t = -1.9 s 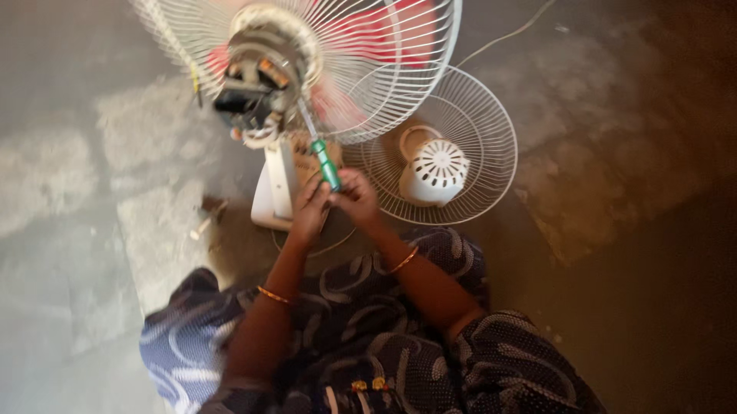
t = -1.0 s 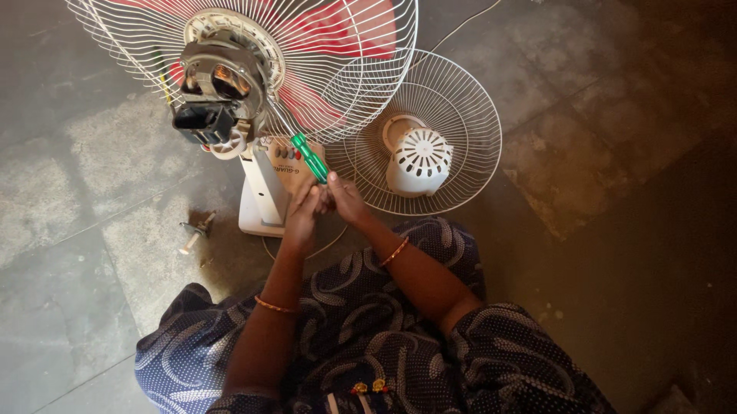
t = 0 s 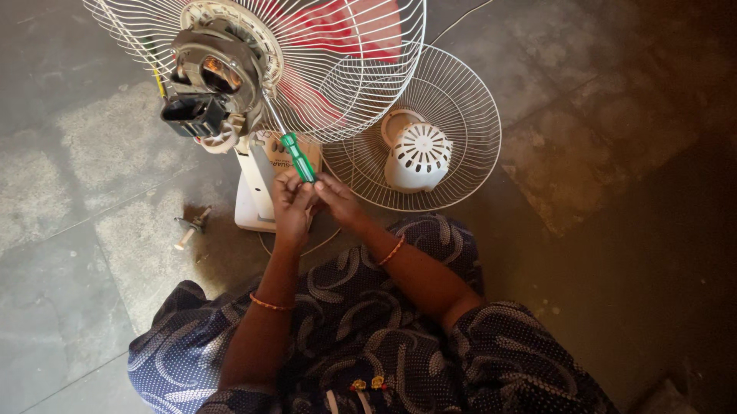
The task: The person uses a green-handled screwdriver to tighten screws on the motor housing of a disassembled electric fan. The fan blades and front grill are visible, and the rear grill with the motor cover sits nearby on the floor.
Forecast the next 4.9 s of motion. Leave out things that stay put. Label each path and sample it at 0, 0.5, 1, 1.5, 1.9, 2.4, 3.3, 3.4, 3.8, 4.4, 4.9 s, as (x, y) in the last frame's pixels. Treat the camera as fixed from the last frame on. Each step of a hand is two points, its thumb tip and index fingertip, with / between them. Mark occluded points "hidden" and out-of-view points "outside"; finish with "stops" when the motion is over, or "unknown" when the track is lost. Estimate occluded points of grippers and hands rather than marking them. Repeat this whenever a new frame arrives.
left hand: (306, 185)/(298, 174) (302, 182)/(310, 174) (311, 186)/(313, 179) (302, 181)/(314, 171) (305, 181)/(322, 172) (313, 183)/(323, 174) (320, 185)/(327, 171) (318, 185)/(321, 172) (326, 187)/(327, 171) (314, 185)/(314, 174) (317, 183)/(323, 169)
right hand: (320, 186)/(307, 180) (307, 206)/(312, 184) (313, 198)/(318, 187) (317, 193)/(307, 190) (326, 185)/(310, 194) (319, 194)/(315, 191) (336, 182)/(317, 193) (329, 179)/(315, 191) (333, 180)/(315, 183) (322, 197)/(322, 179) (326, 190)/(329, 168)

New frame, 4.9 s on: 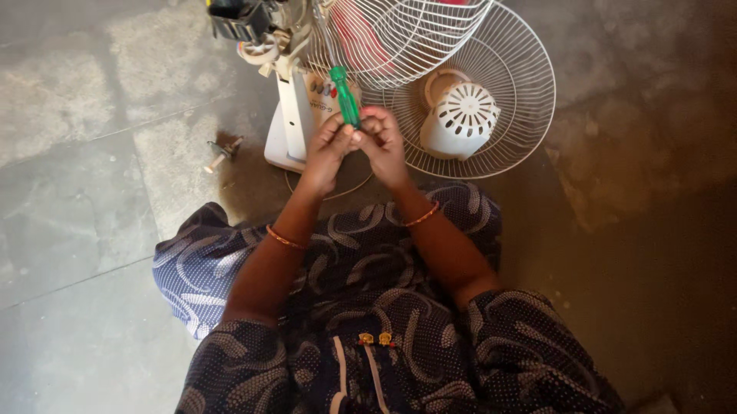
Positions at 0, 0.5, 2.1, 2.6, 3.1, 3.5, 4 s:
green-handled screwdriver: (340, 78) (363, 47) outside outside outside outside outside
left hand: (350, 126)/(358, 114) (372, 125)/(367, 78) outside outside outside outside outside
right hand: (357, 135)/(364, 114) (376, 81)/(391, 52) unknown

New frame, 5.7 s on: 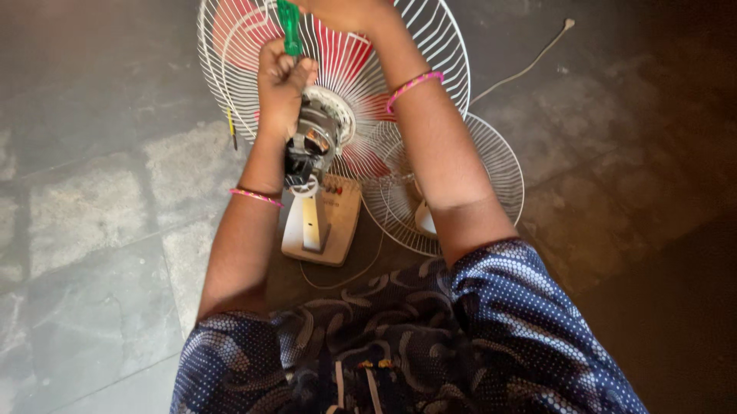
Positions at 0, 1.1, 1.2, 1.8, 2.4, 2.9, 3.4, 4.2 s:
green-handled screwdriver: (293, 45) (288, 55) (289, 55) (291, 59) stops
right hand: (284, 2)/outside (286, 21)/outside (287, 18)/outside (276, 16)/outside (275, 19)/(281, 5) (277, 22)/(283, 9) (272, 24)/(283, 12) (282, 26)/(263, 4)

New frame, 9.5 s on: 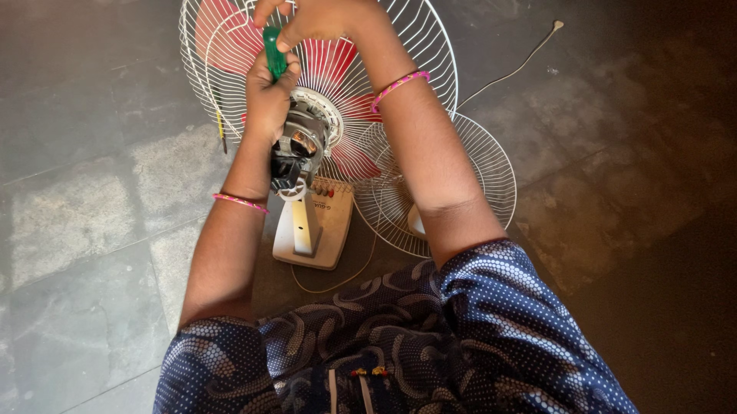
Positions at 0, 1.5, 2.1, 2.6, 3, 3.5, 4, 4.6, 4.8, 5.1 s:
green-handled screwdriver: (276, 66) (279, 46) (275, 49) (275, 53) (269, 51) (273, 45) (275, 47) (277, 49) (269, 42) (272, 52)
left hand: (297, 66)/(294, 59) (285, 55)/(283, 56) (283, 56)/(285, 50) (286, 57)/(265, 56) (279, 55)/(261, 61) (279, 52)/(268, 54) (280, 55)/(278, 56) (284, 53)/(270, 58) (270, 51)/(275, 54) (266, 48)/(280, 46)
right hand: (280, 49)/(262, 20) (261, 30)/(264, 7) (260, 32)/(286, 19) (255, 20)/(276, 13) (261, 18)/(275, 16) (255, 14)/(271, 13) (265, 27)/(283, 17) (257, 18)/(272, 14) (260, 9)/(272, 10) (260, 4)/(276, 9)

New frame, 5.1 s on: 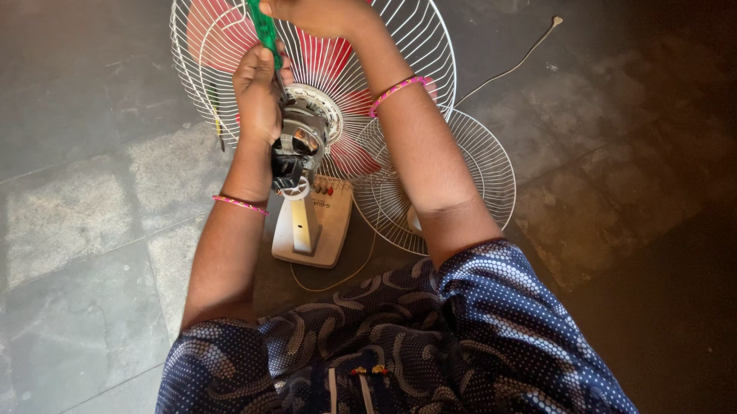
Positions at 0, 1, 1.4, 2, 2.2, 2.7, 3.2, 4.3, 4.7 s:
left hand: (266, 48)/(281, 46) (277, 58)/(276, 46) (288, 59)/(277, 50) (282, 56)/(278, 50) (287, 59)/(279, 50) (276, 57)/(281, 47) (284, 58)/(280, 54) (271, 57)/(280, 46) (285, 61)/(274, 52)
right hand: (261, 5)/(276, 9) (260, 10)/(275, 11) (255, 20)/(272, 18) (258, 14)/(277, 16) (256, 15)/(275, 16) (258, 14)/(272, 13) (253, 27)/(270, 16) (258, 25)/(273, 22) (257, 21)/(266, 15)

